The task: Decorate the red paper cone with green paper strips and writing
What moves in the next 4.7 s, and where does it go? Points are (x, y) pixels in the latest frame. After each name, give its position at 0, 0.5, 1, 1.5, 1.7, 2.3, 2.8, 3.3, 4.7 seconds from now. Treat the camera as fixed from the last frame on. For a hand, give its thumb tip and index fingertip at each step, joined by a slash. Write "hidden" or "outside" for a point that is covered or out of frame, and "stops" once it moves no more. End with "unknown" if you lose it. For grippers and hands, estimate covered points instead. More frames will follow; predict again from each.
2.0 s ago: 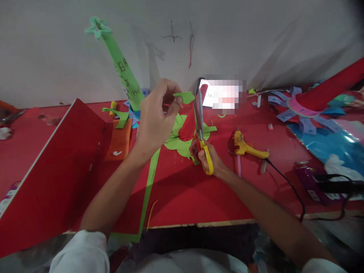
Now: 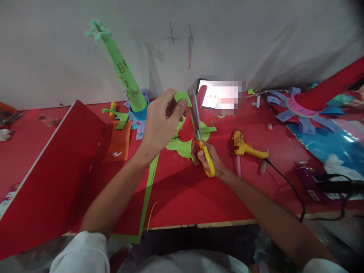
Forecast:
left hand: (190, 100)/(184, 111) (191, 101)/(185, 112) (191, 102)/(186, 112) (191, 101)/(185, 111) (190, 102)/(186, 112) (189, 103)/(183, 113) (189, 98)/(183, 108) (194, 105)/(184, 108) (189, 103)/(182, 104)

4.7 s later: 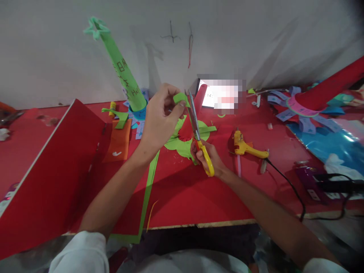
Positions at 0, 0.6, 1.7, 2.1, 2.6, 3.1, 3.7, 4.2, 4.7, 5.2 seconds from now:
small green paper cutout: (181, 98) (179, 96) (186, 103) (183, 97) (187, 101) stops
left hand: (189, 102)/(182, 103) (188, 100)/(178, 101) (190, 109)/(187, 106) (193, 101)/(184, 105) (193, 104)/(181, 114) (194, 106)/(182, 116) (194, 101)/(186, 110) (194, 106)/(182, 114) (191, 107)/(183, 113) (188, 103)/(184, 110)

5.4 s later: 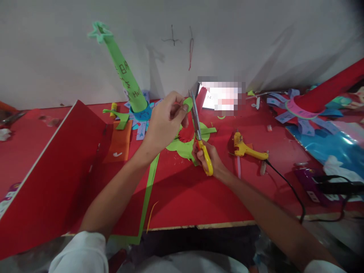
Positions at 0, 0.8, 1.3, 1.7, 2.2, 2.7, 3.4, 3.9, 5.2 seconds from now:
yellow-handled scissors: (199, 140) (200, 140) (200, 140) (199, 140) (199, 142) (199, 140) (192, 144) (171, 172) (171, 173)
small green paper cutout: (188, 103) (189, 105) (186, 103) (180, 99) (186, 104) (187, 105) (184, 94) (202, 125) (192, 144)
left hand: (191, 107)/(188, 111) (189, 109)/(186, 112) (189, 102)/(184, 107) (182, 102)/(178, 104) (191, 105)/(183, 109) (193, 106)/(183, 111) (189, 93)/(183, 98) (205, 120)/(202, 121) (191, 144)/(190, 143)
right hand: (197, 151)/(195, 153) (198, 151)/(197, 153) (197, 151)/(198, 154) (197, 152)/(195, 153) (196, 153)/(194, 153) (196, 152)/(195, 153) (186, 153)/(195, 151) (176, 174)/(176, 163) (193, 142)/(193, 140)

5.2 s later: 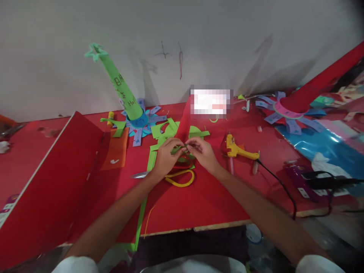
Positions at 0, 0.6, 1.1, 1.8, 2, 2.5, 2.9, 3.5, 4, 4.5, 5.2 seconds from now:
left hand: (185, 148)/(184, 148) (186, 149)/(184, 147) (186, 148)/(185, 147) (185, 148)/(186, 147) (185, 148)/(186, 146) (185, 147)/(185, 146) (181, 144)/(181, 145) (187, 150)/(186, 141) (187, 149)/(185, 140) (186, 147)/(184, 140) (184, 145)/(181, 139)

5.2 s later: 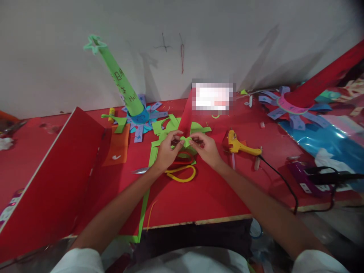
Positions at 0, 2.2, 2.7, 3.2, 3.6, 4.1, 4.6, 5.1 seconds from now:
yellow hot glue gun: (239, 146) hidden (244, 132) (221, 144) (215, 149) (214, 149) (206, 153) (207, 153)
left hand: (185, 141)/(182, 134) (181, 139)/(179, 142) (183, 139)/(180, 143) (188, 146)/(189, 146) (187, 144)/(188, 145) (182, 141)/(181, 144) (186, 142)/(184, 146) (186, 141)/(185, 146)

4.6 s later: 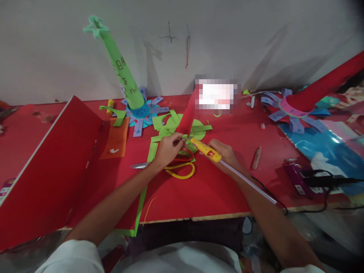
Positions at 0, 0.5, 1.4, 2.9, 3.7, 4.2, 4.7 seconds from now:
small green paper cutout: (185, 137) (186, 137) (185, 139) (189, 139) (192, 141) (196, 153) (196, 154)
yellow hot glue gun: (207, 151) (207, 151) (211, 150) (224, 139) stops
left hand: (186, 139)/(185, 143) (187, 138)/(185, 142) (185, 138)/(184, 141) (188, 140)/(185, 145) (188, 140)/(189, 144) (193, 150)/(193, 150) (194, 151)/(194, 150)
right hand: (203, 152)/(210, 154) (204, 152)/(213, 155) (209, 151)/(209, 151) (207, 147)/(201, 148) (203, 148)/(202, 148) (199, 153)/(203, 151) (198, 154)/(202, 151)

